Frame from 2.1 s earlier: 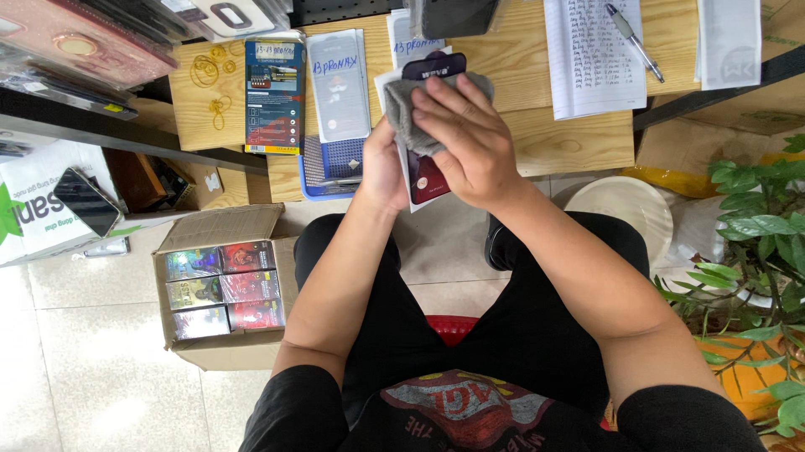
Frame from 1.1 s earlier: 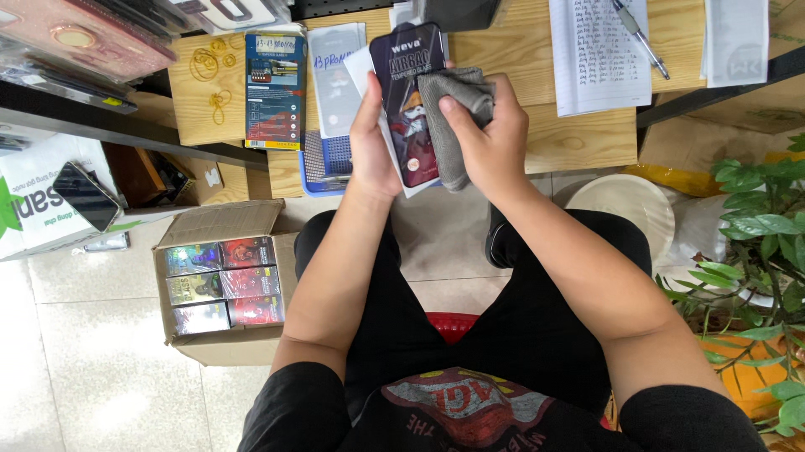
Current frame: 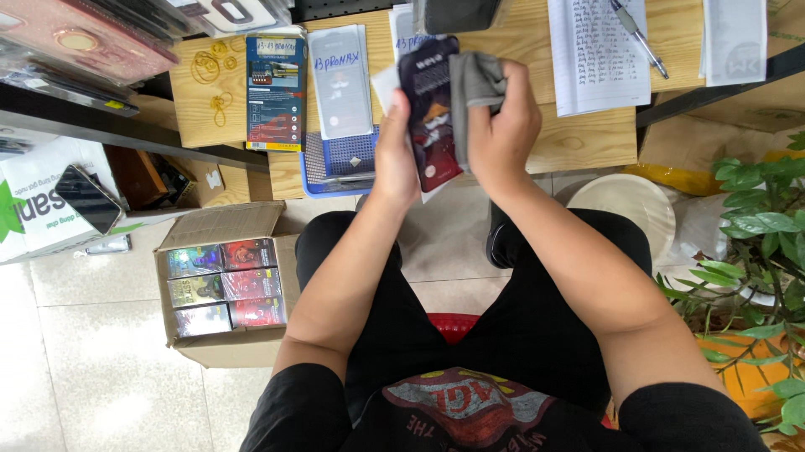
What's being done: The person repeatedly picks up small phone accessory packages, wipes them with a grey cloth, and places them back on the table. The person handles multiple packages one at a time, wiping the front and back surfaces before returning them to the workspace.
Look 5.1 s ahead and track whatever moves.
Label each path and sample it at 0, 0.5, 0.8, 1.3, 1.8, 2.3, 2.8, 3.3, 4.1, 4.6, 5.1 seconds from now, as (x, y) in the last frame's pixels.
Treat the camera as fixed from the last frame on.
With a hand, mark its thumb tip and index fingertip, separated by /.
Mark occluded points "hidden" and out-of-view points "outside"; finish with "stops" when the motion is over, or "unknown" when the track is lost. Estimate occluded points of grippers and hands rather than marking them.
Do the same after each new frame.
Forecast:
grey cleaning cloth: (474, 90) (473, 88) (463, 96) (405, 169) (442, 124) (443, 94) (454, 83) (451, 80) (441, 98) (409, 143) (389, 212)
Weva tempered glass screen protector: (433, 116) (453, 150) (451, 148) (413, 106) (397, 103) (440, 158) (448, 157) (443, 155) (435, 161) (393, 94) (361, 89)
white sleeve labelled 13 ProMax: (387, 88) (434, 108) (428, 106) (367, 83) (349, 71) (435, 201) (447, 205) (420, 97) (431, 207) (339, 71) (300, 60)
left hand: (399, 93)/(433, 78) (446, 108)/(472, 90) (442, 109)/(468, 108) (374, 86)/(434, 73) (357, 72)/(416, 56) (428, 97)/(456, 84) (441, 104)/(462, 95) (435, 101)/(460, 78) (423, 102)/(449, 68) (350, 71)/(418, 56) (306, 61)/(373, 27)
right hand: (479, 77)/(489, 71) (483, 78)/(486, 71) (465, 82)/(478, 75) (404, 160)/(411, 148) (442, 112)/(457, 113) (449, 105)/(434, 74) (449, 94)/(451, 75) (458, 99)/(448, 72) (449, 118)/(433, 94) (402, 174)/(386, 159) (402, 205)/(387, 193)

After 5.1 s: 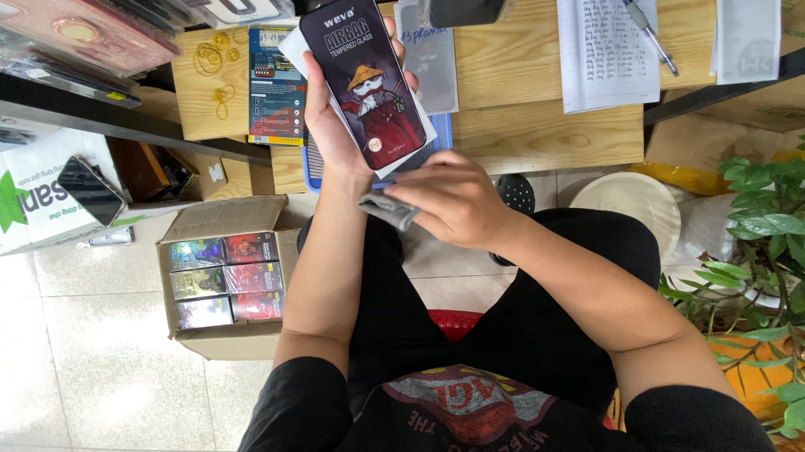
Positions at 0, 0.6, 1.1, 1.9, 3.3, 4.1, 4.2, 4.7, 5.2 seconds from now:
grey cleaning cloth: (390, 208) (526, 78) (507, 70) (504, 33) stops
Weva tempered glass screen protector: (364, 83) (412, 108) (424, 117) (434, 121) (457, 135) (486, 154) (498, 126) (529, 87) (515, 85)
white sleeve labelled 13 ProMax: (302, 53) (362, 62) (373, 73) (386, 77) (416, 79) (440, 172) (478, 204) (454, 159) (454, 109)
left hand: (307, 53)/(376, 19) (365, 71)/(418, 32) (380, 78)/(435, 41) (390, 86)/(466, 74) (417, 89)/(491, 98) (451, 108)/(500, 114) (453, 105)/(482, 101) (456, 106)/(453, 117) (445, 98)/(431, 106)
right hand: (404, 201)/(389, 189) (567, 23)/(542, 53) (520, 59)/(516, 28) (481, 62)/(473, 64) (511, 81)/(481, 57) (547, 140)/(452, 91) (554, 114)/(476, 52) (610, 48)/(524, 2) (513, 65)/(520, 8)

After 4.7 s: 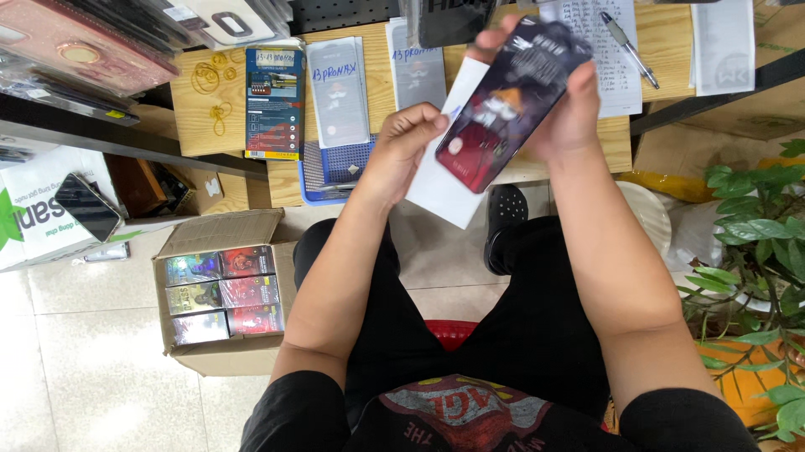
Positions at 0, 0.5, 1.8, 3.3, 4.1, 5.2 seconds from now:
Weva tempered glass screen protector: (513, 105) (501, 103) (575, 77) (439, 119) (446, 90) (417, 79)
white sleeve labelled 13 ProMax: (445, 173) (444, 125) (460, 157) (436, 116) (445, 90) (414, 79)
left hand: (446, 123)/(443, 133) (436, 115)/(422, 123) (469, 153)/(458, 158) (423, 100)/(418, 83) (431, 98)/(393, 104) (373, 79)/(349, 51)
right hand: (586, 70)/(506, 26) (498, 85)/(503, 31) (676, 16)/(562, 7) (446, 145)/(439, 122) (440, 97)/(503, 80) (478, 76)/(501, 32)

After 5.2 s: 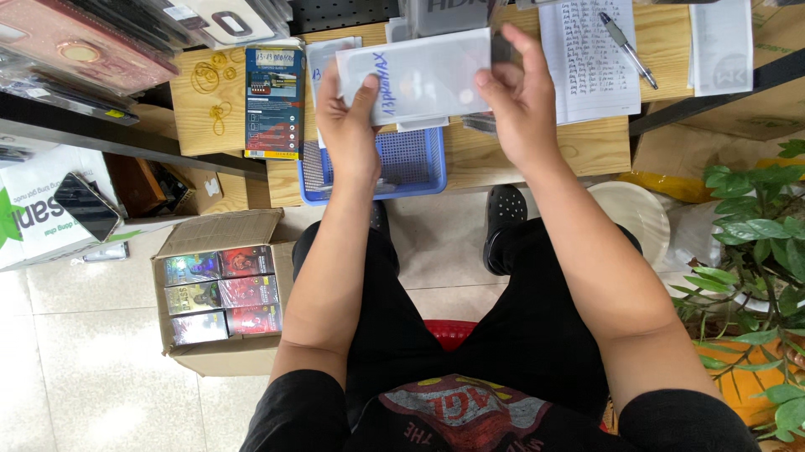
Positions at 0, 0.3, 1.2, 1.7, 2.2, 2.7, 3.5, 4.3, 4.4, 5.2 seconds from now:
Weva tempered glass screen protector: (418, 78) (421, 86) (439, 90) (426, 85) (424, 84) (411, 80) (414, 97) stops
white sleeve labelled 13 ProMax: (415, 78) (418, 86) (438, 90) (425, 85) (424, 84) (410, 81) (410, 102) stops
Weva tempered glass screen protector: (336, 92) (336, 92) (336, 92) (336, 92) (336, 92) (336, 92) (336, 92) (391, 130) (395, 150) (400, 179)
white sleeve labelled 13 ProMax: (321, 60) (321, 60) (321, 60) (321, 60) (321, 60) (321, 60) (321, 60) (382, 153) (382, 186) (355, 316)
left hand: (374, 79)/(350, 50) (365, 84)/(367, 73) (426, 97)/(391, 97) (387, 88)/(386, 89) (341, 82)/(329, 65) (329, 84)/(319, 67) (357, 118)/(316, 86) (404, 138)/(396, 122) (391, 137)/(404, 132) (369, 133)/(453, 136)
right hand: (479, 75)/(502, 32) (461, 115)/(473, 53) (448, 93)/(486, 76) (473, 81)/(468, 73) (451, 105)/(445, 83) (424, 131)/(423, 103) (420, 135)/(427, 110) (421, 155)/(423, 148) (428, 164)/(425, 165) (435, 192)/(432, 194)

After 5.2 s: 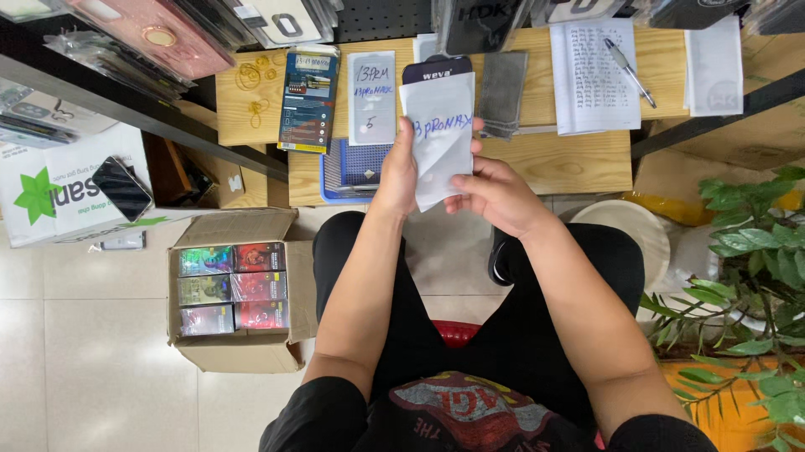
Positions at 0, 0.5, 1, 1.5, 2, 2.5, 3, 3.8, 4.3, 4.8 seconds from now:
Weva tempered glass screen protector: (439, 128) (494, 166) (544, 141) (535, 151) (511, 151) (478, 174) (462, 162) (409, 135) (432, 142) (463, 172)
white sleeve labelled 13 ProMax: (439, 141) (483, 198) (506, 215) (480, 225) (482, 225) (469, 188) (444, 227) (403, 205) (420, 212) (454, 129)
left hand: (404, 111)/(475, 122) (455, 149)/(519, 178) (480, 184)/(537, 209) (478, 166)/(531, 191) (471, 156)/(527, 167) (456, 140)/(505, 151) (437, 143)/(476, 148) (380, 110)/(431, 101) (401, 118)/(442, 119) (445, 144)/(479, 158)
right hand: (454, 177)/(450, 180) (552, 144)/(509, 98) (619, 99)/(552, 70) (605, 83)/(534, 76) (576, 89)/(519, 79) (527, 110)/(487, 105) (501, 147)/(490, 98) (421, 222)/(400, 179) (423, 231)/(401, 188) (476, 178)/(463, 122)

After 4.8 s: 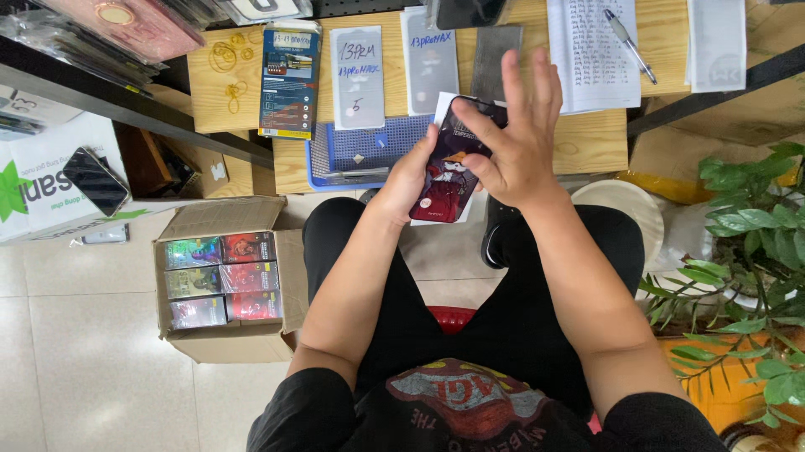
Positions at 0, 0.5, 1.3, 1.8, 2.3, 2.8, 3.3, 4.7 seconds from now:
Weva tempered glass screen protector: (453, 161) (451, 153) (405, 119) (379, 111) (399, 121) (388, 117) (408, 125) (470, 153)
white sleeve labelled 13 ProMax: (443, 113) (427, 108) (436, 141) (421, 139) (352, 92) (409, 174) (400, 168) (453, 138)
left hand: (434, 127)/(470, 141) (424, 124)/(467, 123) (375, 96)/(424, 85) (340, 91)/(387, 54) (353, 93)/(408, 75) (342, 94)/(362, 65) (368, 92)/(375, 61) (488, 178)/(438, 83)
right hand: (468, 164)/(453, 103) (474, 144)/(472, 82) (457, 212)/(425, 149) (449, 223)/(411, 170) (430, 230)/(396, 180) (466, 209)/(437, 152) (447, 231)/(412, 181) (476, 152)/(461, 96)

